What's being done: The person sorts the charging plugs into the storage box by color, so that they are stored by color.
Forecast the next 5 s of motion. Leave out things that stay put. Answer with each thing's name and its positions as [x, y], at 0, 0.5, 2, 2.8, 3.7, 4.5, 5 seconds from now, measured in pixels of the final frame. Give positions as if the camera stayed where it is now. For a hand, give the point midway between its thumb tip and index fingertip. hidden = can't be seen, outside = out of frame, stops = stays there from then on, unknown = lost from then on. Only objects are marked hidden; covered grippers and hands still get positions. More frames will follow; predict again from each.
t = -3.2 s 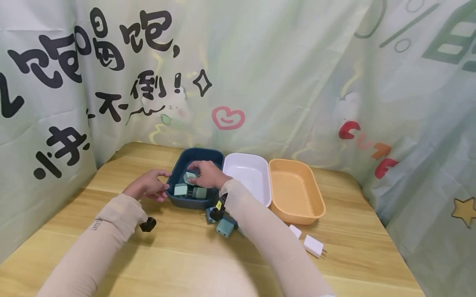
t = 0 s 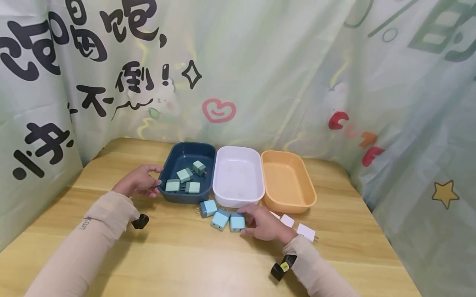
blue charging plug: [237, 222] [236, 222] [241, 214] [240, 198] [243, 188] [244, 182] [245, 175]
right hand: [243, 223] [240, 224] [245, 216] [245, 201] [247, 190] [248, 183] [249, 177]

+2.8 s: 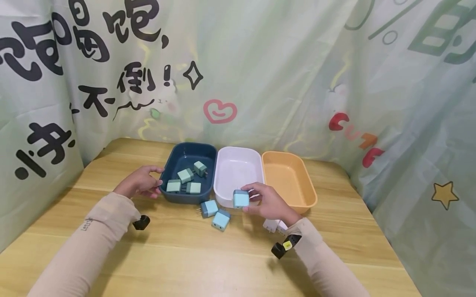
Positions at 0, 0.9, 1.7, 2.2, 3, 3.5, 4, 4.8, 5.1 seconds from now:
blue charging plug: [241, 199] [244, 188] [245, 182] [246, 176] [243, 169] [242, 167] [238, 176] stops
right hand: [246, 201] [248, 191] [249, 184] [250, 178] [247, 172] [246, 169] [246, 166] [246, 174] [245, 180]

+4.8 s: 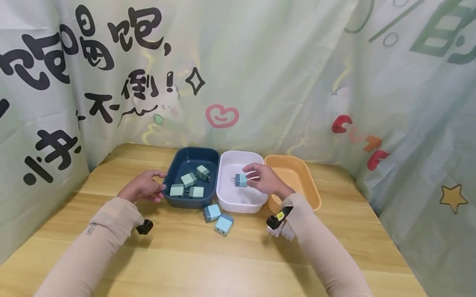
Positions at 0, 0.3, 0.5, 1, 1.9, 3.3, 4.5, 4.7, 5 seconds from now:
blue charging plug: [224, 224] [224, 224] [224, 224] [224, 224] [222, 226] [224, 219] [235, 191] [235, 188] [235, 186]
right hand: [248, 178] [247, 184] [245, 192] [240, 207] [228, 227] [229, 222] [240, 194] [240, 192] [240, 189]

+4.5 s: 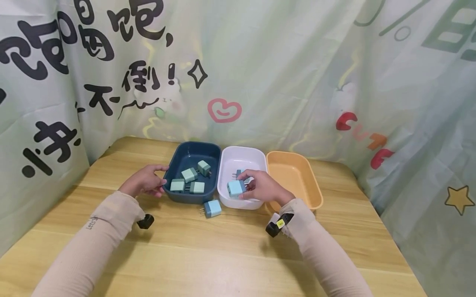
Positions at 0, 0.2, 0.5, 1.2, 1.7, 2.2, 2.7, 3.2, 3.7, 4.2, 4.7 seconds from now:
blue charging plug: [237, 188] [237, 185] [236, 183] [236, 177] [235, 175] [235, 170] [233, 173] [229, 186] stops
right hand: [241, 191] [242, 188] [241, 186] [241, 181] [240, 177] [239, 172] [238, 175] [240, 174] [243, 171] [243, 172] [241, 184]

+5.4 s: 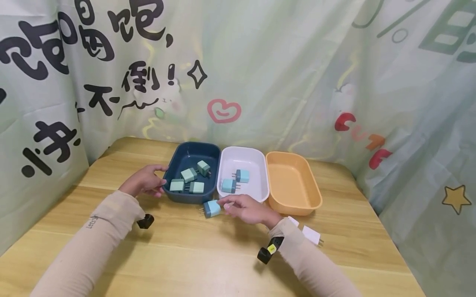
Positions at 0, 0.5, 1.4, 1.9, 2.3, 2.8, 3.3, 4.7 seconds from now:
blue charging plug: [212, 209] [211, 209] [208, 218] [207, 223] [208, 223] [210, 219] [214, 212] [229, 185]
right hand: [225, 207] [216, 212] [214, 220] [212, 224] [213, 225] [216, 221] [219, 215] [235, 186]

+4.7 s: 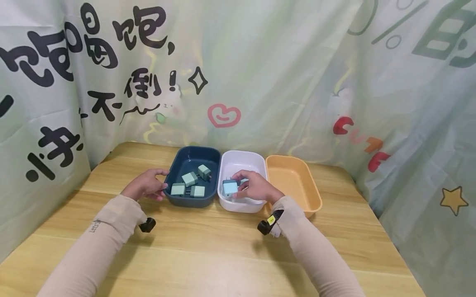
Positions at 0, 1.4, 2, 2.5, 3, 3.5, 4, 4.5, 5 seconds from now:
blue charging plug: [230, 187] [233, 175] stops
right hand: [236, 189] [238, 176] [237, 175] [239, 174] [253, 174] [271, 184] [298, 207] [321, 230] [318, 245]

